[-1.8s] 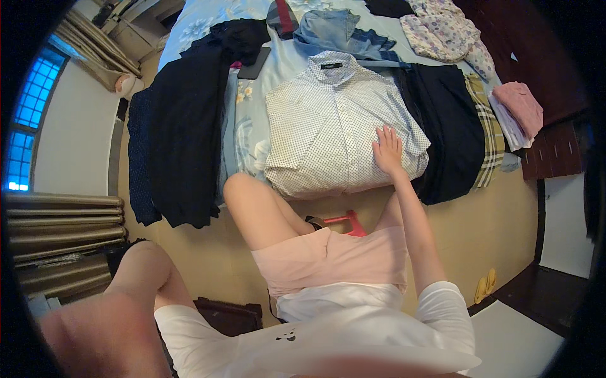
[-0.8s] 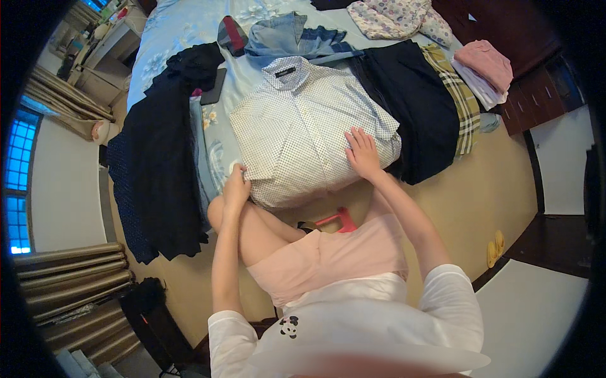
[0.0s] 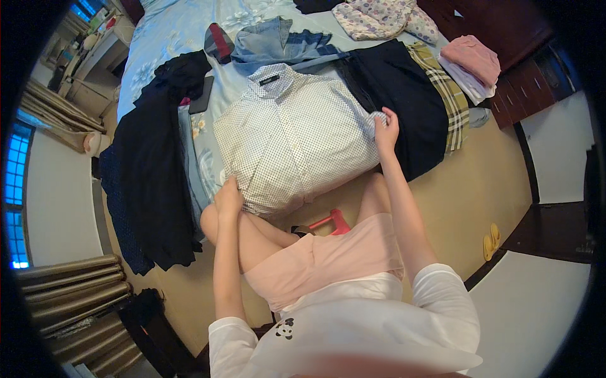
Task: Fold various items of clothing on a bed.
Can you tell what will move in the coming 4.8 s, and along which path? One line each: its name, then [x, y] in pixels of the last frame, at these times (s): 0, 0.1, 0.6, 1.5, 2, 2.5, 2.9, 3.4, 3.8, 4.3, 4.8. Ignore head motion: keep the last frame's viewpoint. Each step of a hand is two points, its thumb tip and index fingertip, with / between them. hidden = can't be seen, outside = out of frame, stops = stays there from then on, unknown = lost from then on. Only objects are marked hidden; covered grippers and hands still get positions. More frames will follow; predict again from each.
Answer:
left hand: [236, 192]/[233, 186] [236, 192]/[233, 184] [236, 192]/[233, 183] [217, 145]/[209, 145] [212, 139]/[210, 144] [232, 170]/[218, 164] [236, 187]/[225, 185] [243, 202]/[226, 197] [216, 165]/[203, 165] [226, 121]/[218, 114] [221, 125]/[219, 125]
right hand: [374, 118]/[380, 110] [374, 113]/[376, 100] [337, 151]/[332, 134] [342, 97]/[336, 91] [344, 87]/[340, 80] [362, 162]/[363, 146] [376, 155]/[379, 148] [371, 166]/[375, 163] [366, 129]/[365, 127] [310, 88]/[308, 73] [307, 93]/[306, 86]

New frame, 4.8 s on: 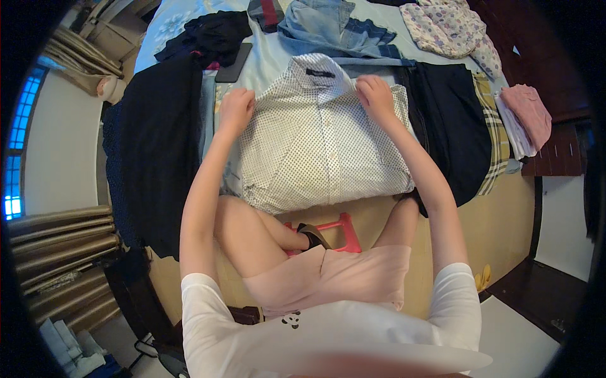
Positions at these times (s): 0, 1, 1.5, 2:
white dotted button-up shirt: [327, 142] [329, 158] [328, 154] [330, 146]
left hand: [251, 105]/[249, 104] [238, 121]/[240, 116] [246, 109]/[245, 101] [249, 99]/[245, 96]
right hand: [358, 93]/[360, 86] [404, 100]/[400, 93] [384, 95]/[383, 88] [402, 86]/[403, 84]

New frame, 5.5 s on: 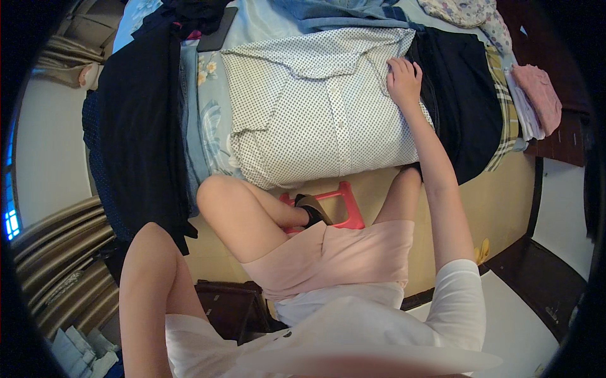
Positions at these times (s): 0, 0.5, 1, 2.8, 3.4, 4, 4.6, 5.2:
white dotted button-up shirt: [327, 106] [327, 106] [327, 106] [327, 106] [327, 106] [327, 104] [325, 101] [315, 95]
right hand: [392, 73]/[390, 62] [389, 71]/[388, 60] [389, 74]/[389, 62] [389, 73]/[389, 61] [390, 73]/[390, 62] [394, 42]/[404, 26] [413, 28]/[412, 27] [419, 22]/[418, 17]

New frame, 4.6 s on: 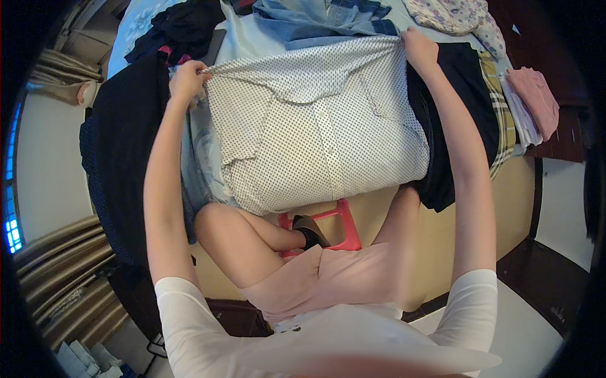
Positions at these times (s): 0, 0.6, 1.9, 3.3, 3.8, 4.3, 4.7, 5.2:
white dotted button-up shirt: [319, 123] [307, 119] [323, 145] [320, 148] [323, 147] [324, 146] [318, 146] [318, 150]
left hand: [209, 76]/[206, 72] [177, 89]/[177, 88] [221, 143]/[213, 134] [212, 147]/[207, 145] [214, 145]/[208, 144] [212, 142]/[208, 143] [204, 143]/[203, 141] [218, 140]/[216, 141]
right hand: [406, 42]/[404, 41] [411, 36]/[410, 31] [405, 98]/[399, 81] [390, 118]/[397, 103] [415, 117]/[405, 92] [411, 93]/[411, 85] [413, 83]/[409, 77] [393, 104]/[391, 86]

